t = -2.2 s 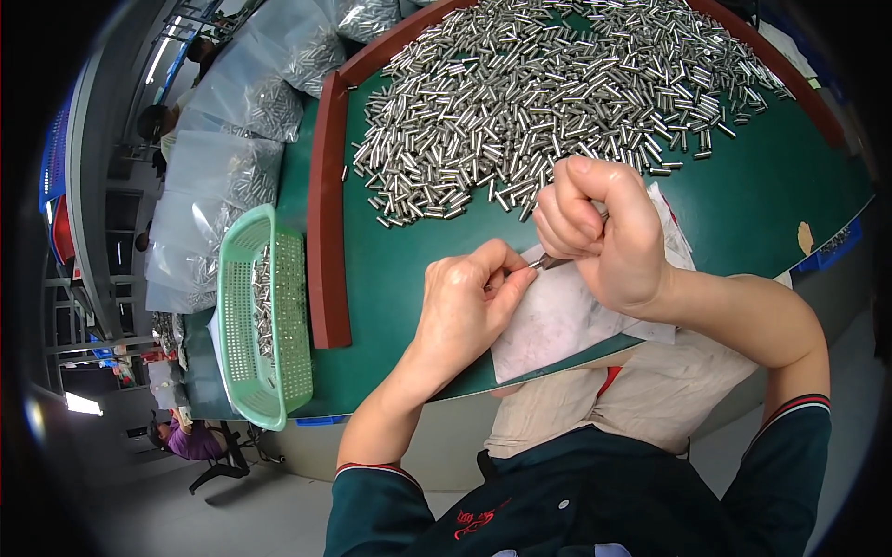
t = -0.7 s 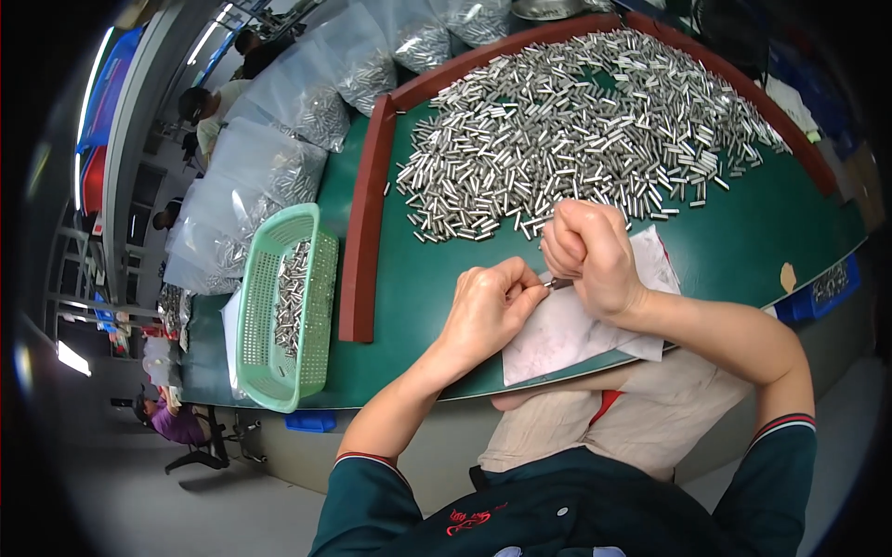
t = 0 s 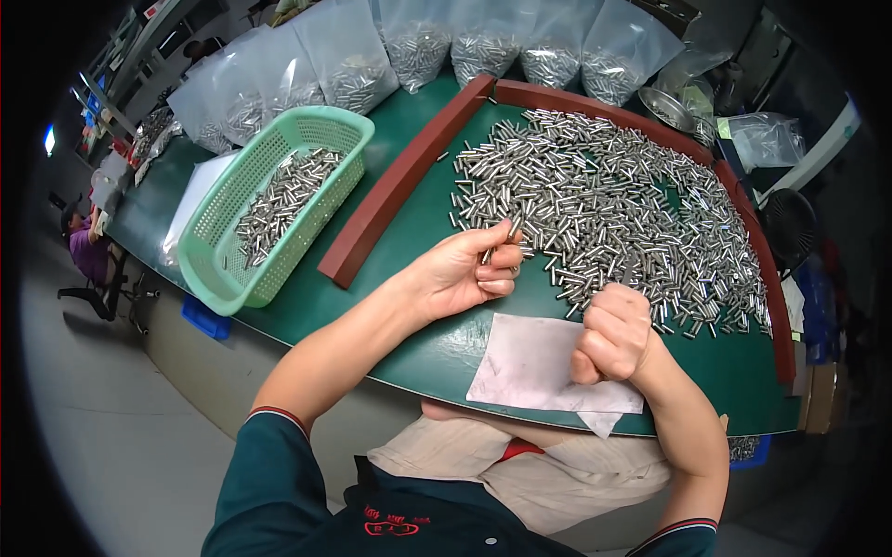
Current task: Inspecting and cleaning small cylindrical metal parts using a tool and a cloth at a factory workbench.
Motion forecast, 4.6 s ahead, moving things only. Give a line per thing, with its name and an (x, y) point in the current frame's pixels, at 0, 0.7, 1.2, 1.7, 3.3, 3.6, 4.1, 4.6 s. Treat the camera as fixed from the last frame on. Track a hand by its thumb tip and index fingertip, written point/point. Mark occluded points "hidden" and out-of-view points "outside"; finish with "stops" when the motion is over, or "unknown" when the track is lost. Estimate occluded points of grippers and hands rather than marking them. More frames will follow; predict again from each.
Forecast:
metal scraper blade tool: (627, 274) (632, 286) (632, 283) (630, 277) (583, 328) stops
small cylindrical metal part: hidden hidden hidden (453, 210) (544, 328) stops
left hand: (504, 224)/(513, 243) (287, 136)/(290, 136) (425, 201)/(437, 190) (439, 214)/(440, 205) (526, 328)/(529, 325) stops
right hand: (572, 345)/(603, 348) (576, 355)/(608, 359) (576, 353)/(602, 354) (578, 342)/(606, 347) (629, 276)/(620, 321) (632, 271)/(622, 319) (633, 270)/(624, 317) (629, 274)/(618, 323)

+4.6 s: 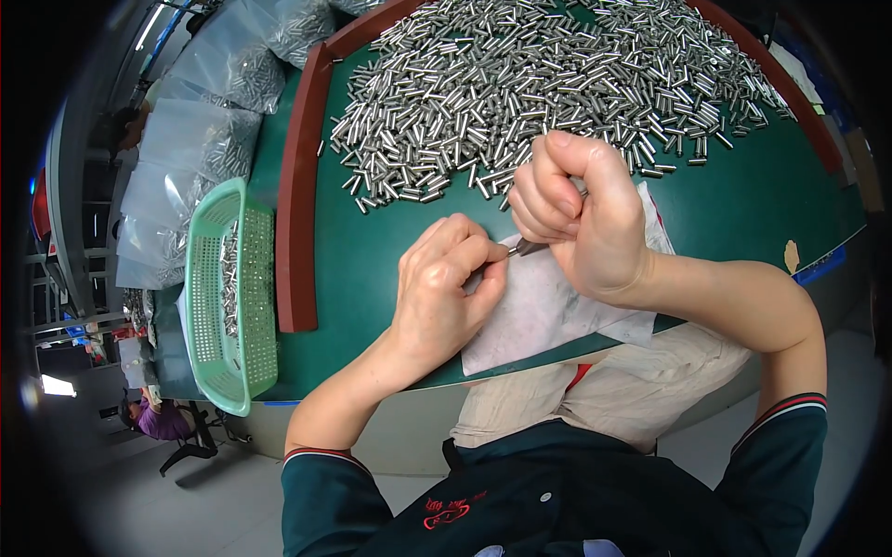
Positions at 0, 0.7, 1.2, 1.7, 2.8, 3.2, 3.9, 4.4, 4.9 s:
small cylindrical metal part: (510, 251) (478, 230) (478, 225) (479, 226) hidden hidden hidden hidden hidden
small cylindrical metal part: hidden hidden hidden hidden (365, 200) (372, 201) (361, 207) (390, 188) (416, 197)
left hand: (489, 260)/(492, 253) (469, 232)/(478, 218) (478, 240)/(474, 224) (480, 237)/(473, 223) (343, 209)/(343, 189) (363, 213)/(359, 196) (356, 210)/(347, 208) (390, 192)/(398, 187) (420, 213)/(413, 207)

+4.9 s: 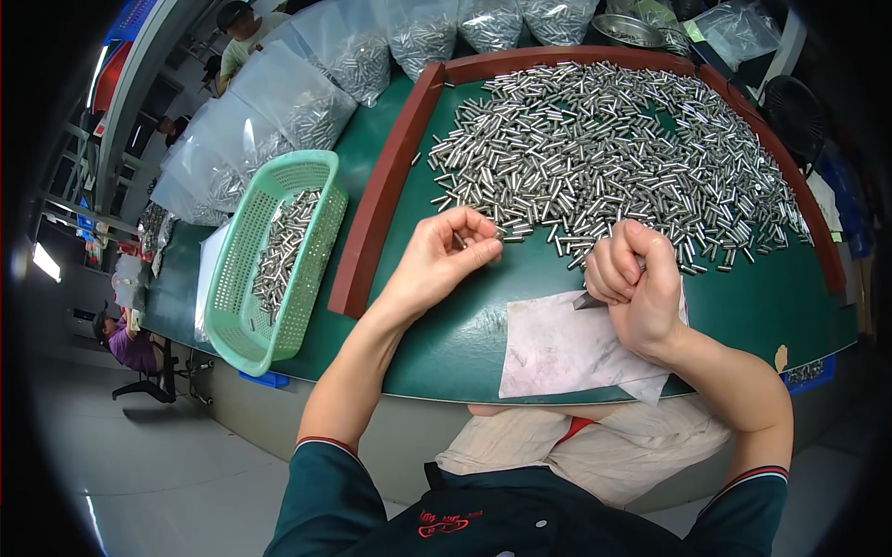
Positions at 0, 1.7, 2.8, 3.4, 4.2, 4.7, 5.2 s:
small cylindrical metal part: (498, 237) (559, 309) (538, 279) (537, 282) hidden hidden hidden
left hand: (499, 251)/(492, 244) (551, 315)/(538, 313) (526, 277)/(540, 271) (530, 279)/(532, 272) (501, 258)/(497, 269) (468, 260)/(457, 241) (457, 245)/(444, 236)

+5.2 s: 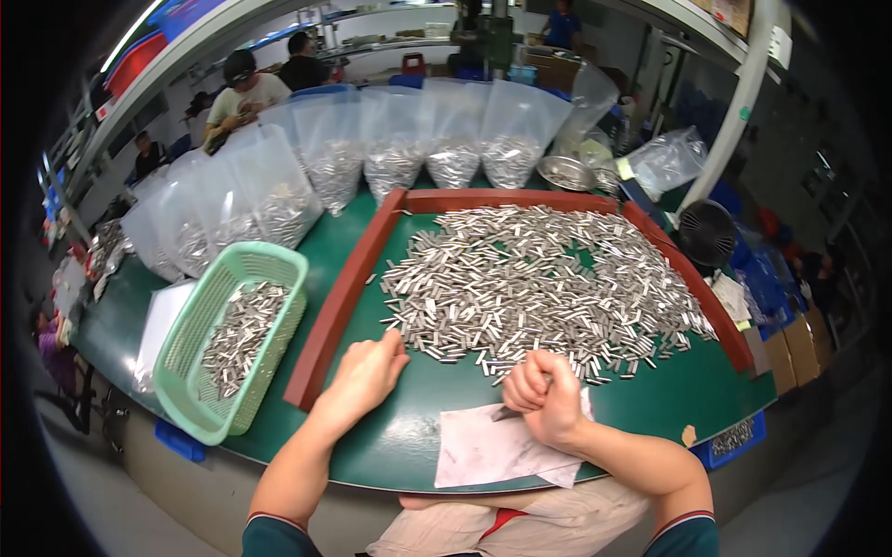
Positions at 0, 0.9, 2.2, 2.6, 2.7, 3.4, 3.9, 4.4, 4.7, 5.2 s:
small cylindrical metal part: hidden hidden (445, 338) (440, 338) (445, 339) (445, 352) (448, 355) (448, 361) stops
left hand: (402, 360)/(392, 351) (401, 358)/(388, 353) (437, 342)/(447, 344) (434, 339)/(441, 338) (435, 339)/(441, 337) (440, 352)/(437, 350) (442, 356)/(440, 354) (445, 365)/(444, 361) (443, 362)/(438, 358) (445, 370)/(441, 366)

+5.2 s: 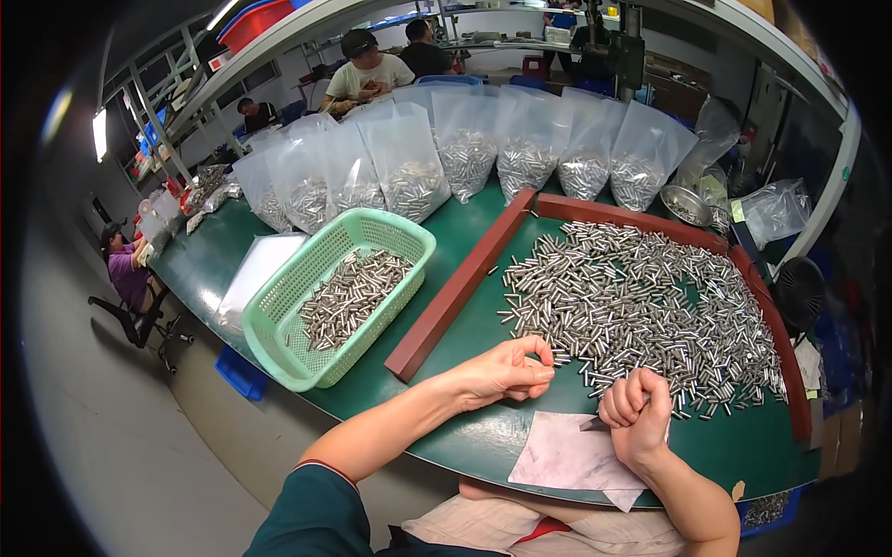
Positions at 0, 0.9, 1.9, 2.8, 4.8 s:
small cylindrical metal part: (552, 369) (553, 373) (555, 376) (546, 385) (567, 431)
left hand: (550, 372)/(545, 367) (552, 374)/(545, 369) (551, 379)/(553, 378) (547, 385)/(548, 381) (559, 435)/(550, 429)

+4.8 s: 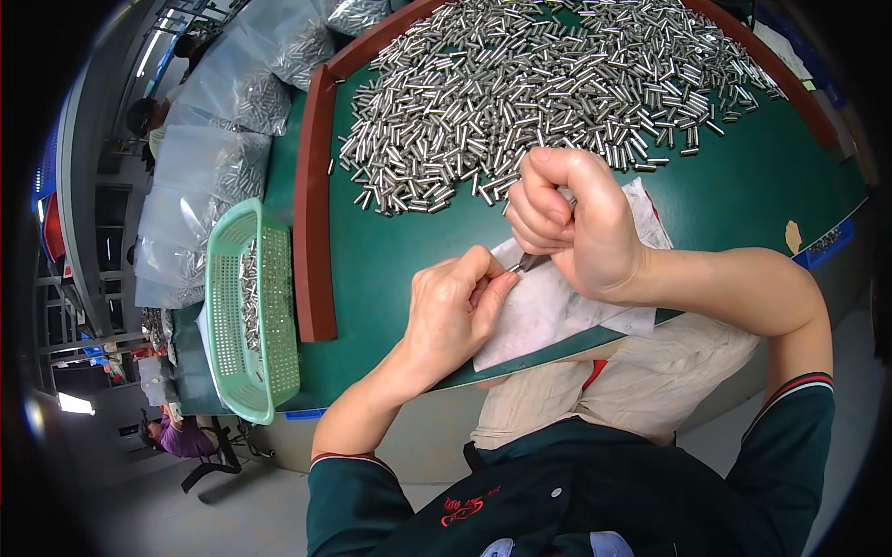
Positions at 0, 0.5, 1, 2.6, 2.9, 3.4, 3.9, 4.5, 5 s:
metal scraper blade tool: (532, 259) (529, 264) (528, 266) (520, 254) (520, 254) (521, 253) (524, 254) (516, 259) (514, 258)
small cylindrical metal part: hidden hidden hidden (424, 207) (422, 209) (440, 213) (464, 227) (508, 266) (504, 265)
left hand: (507, 279)/(489, 282) (508, 279)/(488, 286) (506, 276)/(485, 281) (418, 222)/(409, 213) (416, 221)/(409, 217) (433, 217)/(441, 214) (460, 236)/(456, 236) (504, 273)/(486, 271) (506, 277)/(483, 274)
right hand: (532, 153)/(566, 213) (528, 171)/(566, 232) (526, 194)/(558, 245) (534, 147)/(569, 205) (534, 146)/(568, 206) (530, 147)/(569, 206) (530, 151)/(569, 208) (532, 159)/(564, 222) (532, 159)/(562, 223)

